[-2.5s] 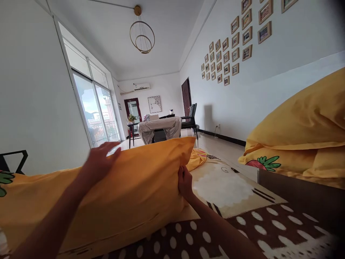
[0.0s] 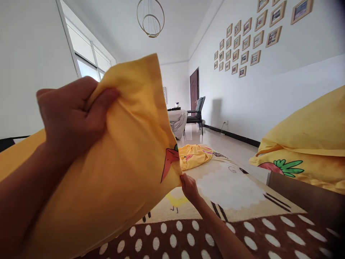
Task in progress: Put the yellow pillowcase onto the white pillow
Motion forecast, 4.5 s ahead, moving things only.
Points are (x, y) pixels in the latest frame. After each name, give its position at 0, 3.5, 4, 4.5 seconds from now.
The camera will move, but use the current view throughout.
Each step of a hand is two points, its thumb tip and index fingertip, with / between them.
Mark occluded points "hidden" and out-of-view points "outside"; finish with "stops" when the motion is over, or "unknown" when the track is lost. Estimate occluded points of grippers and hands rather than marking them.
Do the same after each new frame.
yellow pillowcase with carrot print: (105, 169) (113, 194) (115, 191) (112, 188)
white pillow: hidden hidden (142, 214) (158, 203)
right hand: (181, 175)/(182, 182) (167, 214)/(163, 209) (165, 213)/(172, 208) (170, 209)/(172, 211)

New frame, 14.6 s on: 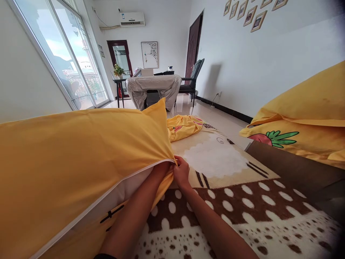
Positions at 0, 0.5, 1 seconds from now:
yellow pillowcase with carrot print: (86, 165) (88, 162) (89, 159)
white pillow: (105, 205) (88, 194) (67, 180)
right hand: (173, 163)/(171, 157) (175, 159)/(171, 155) (176, 161)/(175, 163)

